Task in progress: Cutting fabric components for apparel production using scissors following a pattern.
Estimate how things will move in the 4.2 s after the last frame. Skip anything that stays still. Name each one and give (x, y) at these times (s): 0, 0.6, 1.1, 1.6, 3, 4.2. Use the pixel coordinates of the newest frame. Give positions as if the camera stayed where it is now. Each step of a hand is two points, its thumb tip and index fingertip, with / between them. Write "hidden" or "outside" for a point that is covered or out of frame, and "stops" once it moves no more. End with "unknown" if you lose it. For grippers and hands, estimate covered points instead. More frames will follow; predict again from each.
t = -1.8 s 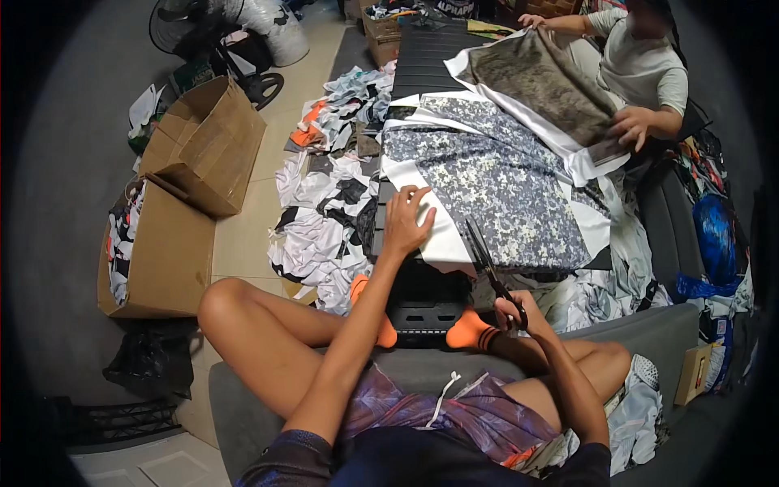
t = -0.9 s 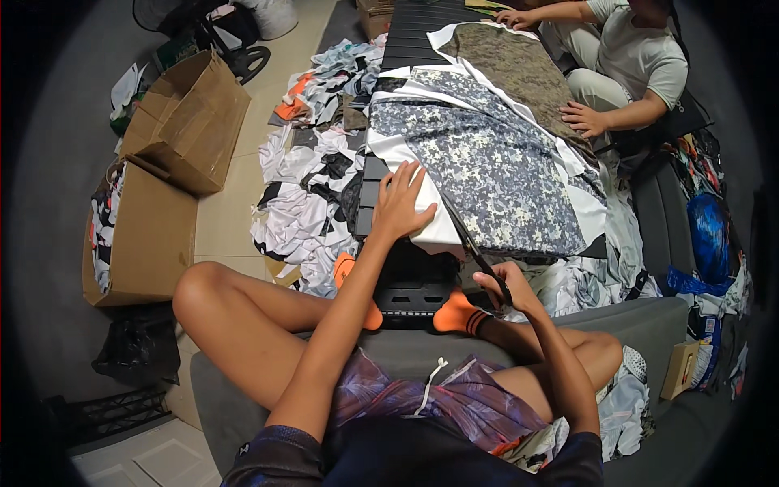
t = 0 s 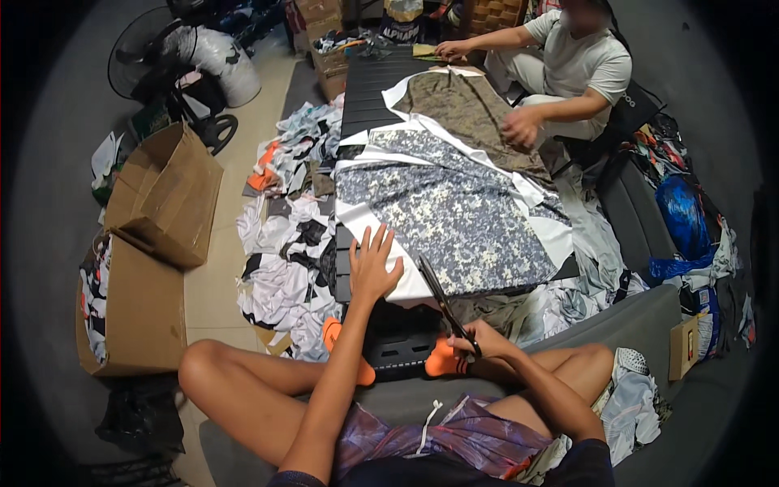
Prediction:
right hand: (449, 342)/(455, 351) (437, 349)/(442, 356) (425, 348)/(430, 353) (441, 338)/(450, 357) (452, 317)/(476, 333) (450, 317)/(473, 331)

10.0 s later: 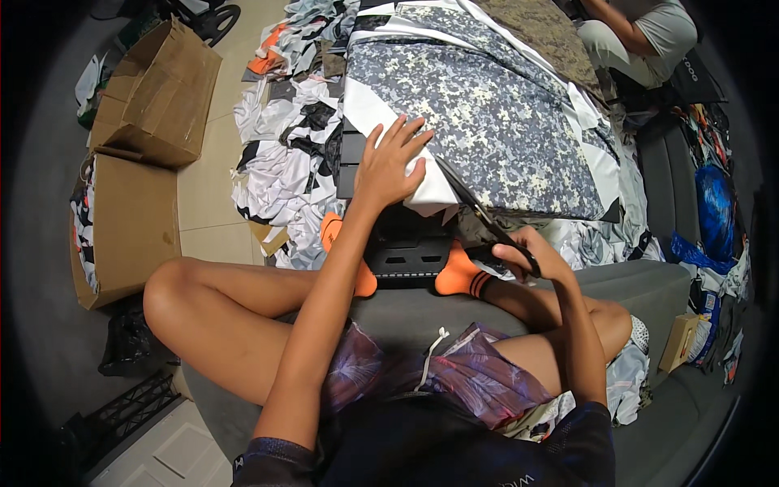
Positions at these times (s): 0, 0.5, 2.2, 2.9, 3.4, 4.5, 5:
black-handled tailor scissors: (484, 217) (478, 217) (475, 211) (478, 211) (479, 211) (567, 189) (589, 182)
right hand: (493, 248)/(517, 270) (487, 246)/(508, 268) (477, 239)/(499, 261) (480, 238)/(505, 259) (482, 239)/(508, 260) (561, 217)/(564, 242) (581, 185)/(573, 214)

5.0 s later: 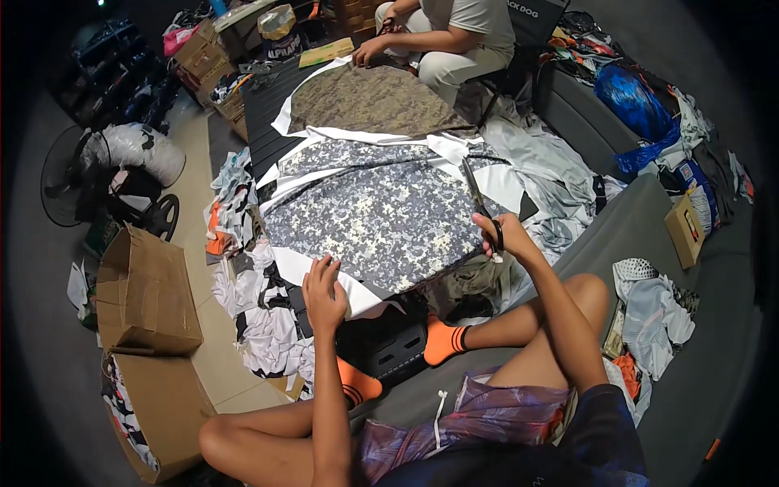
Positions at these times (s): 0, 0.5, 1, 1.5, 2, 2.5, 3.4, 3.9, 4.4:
black-handled tailor scissors: (480, 207) (468, 210) (470, 206) (470, 206) (451, 221) (426, 265) (450, 208) stops
right hand: (473, 216)/(487, 240) (479, 198)/(471, 233) (472, 196)/(471, 225) (469, 200)/(472, 226) (461, 217)/(462, 250) (434, 287)/(457, 297) (461, 239)/(476, 218) (476, 221)/(485, 213) (477, 217)/(483, 210)

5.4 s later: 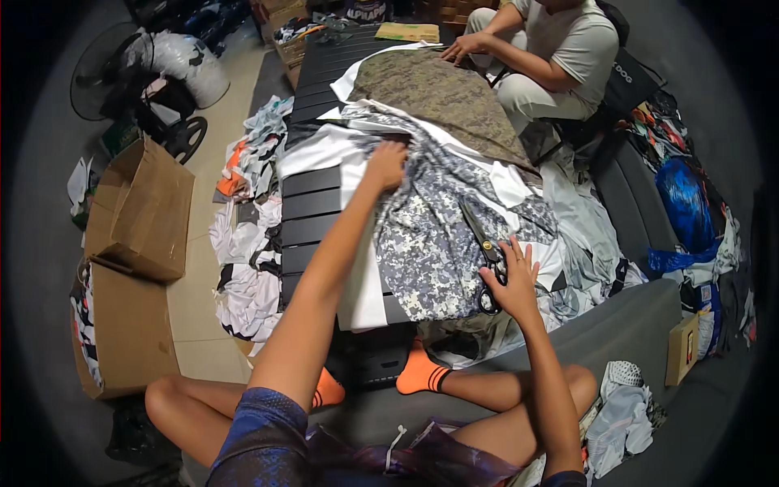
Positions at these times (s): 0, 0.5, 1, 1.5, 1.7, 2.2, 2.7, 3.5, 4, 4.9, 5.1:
black-handled tailor scissors: (487, 250) (488, 248) (490, 246) (493, 259) (502, 251) (509, 226) (533, 232) (450, 299) (431, 369) (425, 352) (421, 347)
gray digital camouflage fabric with white border: (448, 222) (427, 224) (408, 224) (412, 227) (409, 229) (413, 231) (462, 230) (433, 239) (441, 235) stops
left hand: (402, 165)/(400, 151) (368, 209)/(363, 189) (338, 225)/(331, 203) (335, 230)/(330, 208) (333, 230)/(328, 210) (328, 165)/(315, 155) (440, 191)/(434, 178) (373, 225)/(358, 198) (369, 209)/(358, 184) (371, 230)/(357, 198) unknown
right hand: (480, 274)/(501, 245) (488, 271)/(507, 249) (495, 284)/(506, 272) (498, 284)/(507, 278) (501, 279)/(509, 271) (505, 264)/(532, 252) (521, 275)/(539, 264) (447, 333)/(459, 322) (440, 401)/(446, 402) (423, 379)/(437, 388) (418, 373)/(435, 383)

